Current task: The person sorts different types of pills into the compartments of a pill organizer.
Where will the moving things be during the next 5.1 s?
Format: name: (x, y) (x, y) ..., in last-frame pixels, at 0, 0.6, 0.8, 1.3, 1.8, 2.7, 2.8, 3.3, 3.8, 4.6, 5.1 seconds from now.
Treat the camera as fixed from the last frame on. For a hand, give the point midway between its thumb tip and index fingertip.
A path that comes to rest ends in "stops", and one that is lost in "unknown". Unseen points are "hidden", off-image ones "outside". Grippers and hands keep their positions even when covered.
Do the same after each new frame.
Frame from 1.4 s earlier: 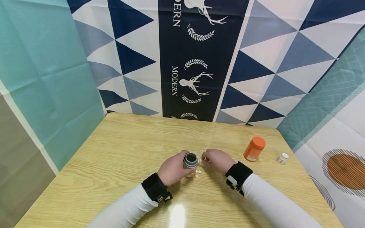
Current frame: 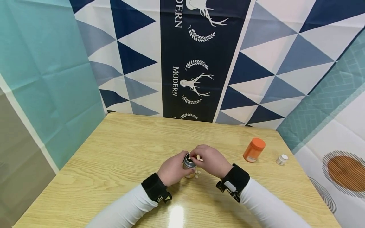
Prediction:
right hand: (197, 159) (205, 170) (205, 177) (203, 177) (203, 177) (206, 175) (205, 175) (203, 178) (204, 177) (196, 158) (209, 178)

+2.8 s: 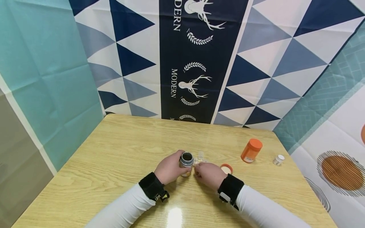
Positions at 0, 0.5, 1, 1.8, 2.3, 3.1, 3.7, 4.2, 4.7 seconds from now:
right hand: (203, 176) (201, 178) (203, 177) (195, 158) (208, 179) (196, 153) (207, 157) (207, 164) (207, 165)

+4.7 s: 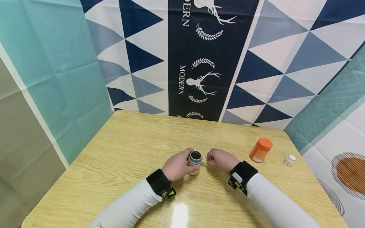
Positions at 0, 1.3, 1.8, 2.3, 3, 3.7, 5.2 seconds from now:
pill bottle with gray neck: (194, 163) (195, 163) (201, 167) (202, 168) (206, 169) (207, 171) (208, 172)
gray bottle cap with orange inner rim: (234, 169) (234, 169) (230, 169) (210, 156) (212, 160) stops
left hand: (203, 160) (204, 161) (210, 165) (212, 165) (216, 165) (216, 165) (218, 168)
right hand: (214, 163) (227, 155) (230, 167) (215, 159) (212, 164) (211, 164) (215, 165)

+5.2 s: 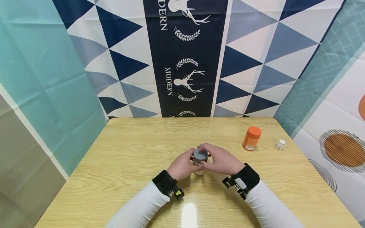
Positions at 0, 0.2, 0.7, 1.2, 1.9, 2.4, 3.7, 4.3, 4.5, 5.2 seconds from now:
right hand: (205, 158) (206, 159) (204, 155) (202, 153) (206, 151) (208, 149) (205, 157) stops

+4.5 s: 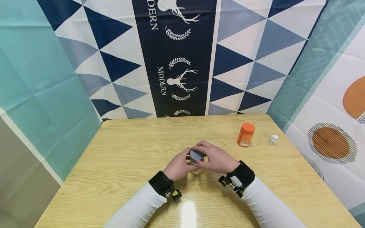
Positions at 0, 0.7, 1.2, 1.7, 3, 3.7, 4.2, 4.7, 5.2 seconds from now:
pill bottle with gray neck: (196, 165) (197, 165) (252, 156) (260, 140) stops
gray bottle cap with orange inner rim: (197, 155) (197, 156) (258, 147) (265, 131) stops
left hand: (205, 158) (204, 159) (189, 153) (192, 153) (197, 157) stops
right hand: (200, 156) (199, 157) (257, 147) (266, 131) (201, 149) (201, 151) (200, 154) stops

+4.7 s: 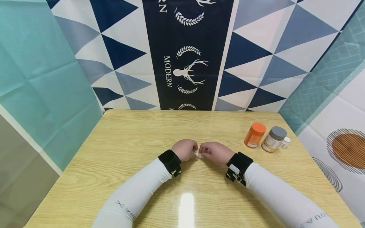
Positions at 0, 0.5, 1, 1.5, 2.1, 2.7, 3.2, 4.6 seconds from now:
clear plastic pill organizer: (198, 153) (199, 154) (199, 154) (200, 153) (205, 154) (205, 153) (206, 153) (202, 154)
right hand: (206, 155) (206, 155) (207, 155) (208, 151) (213, 156) (214, 153) (213, 145) (297, 145)

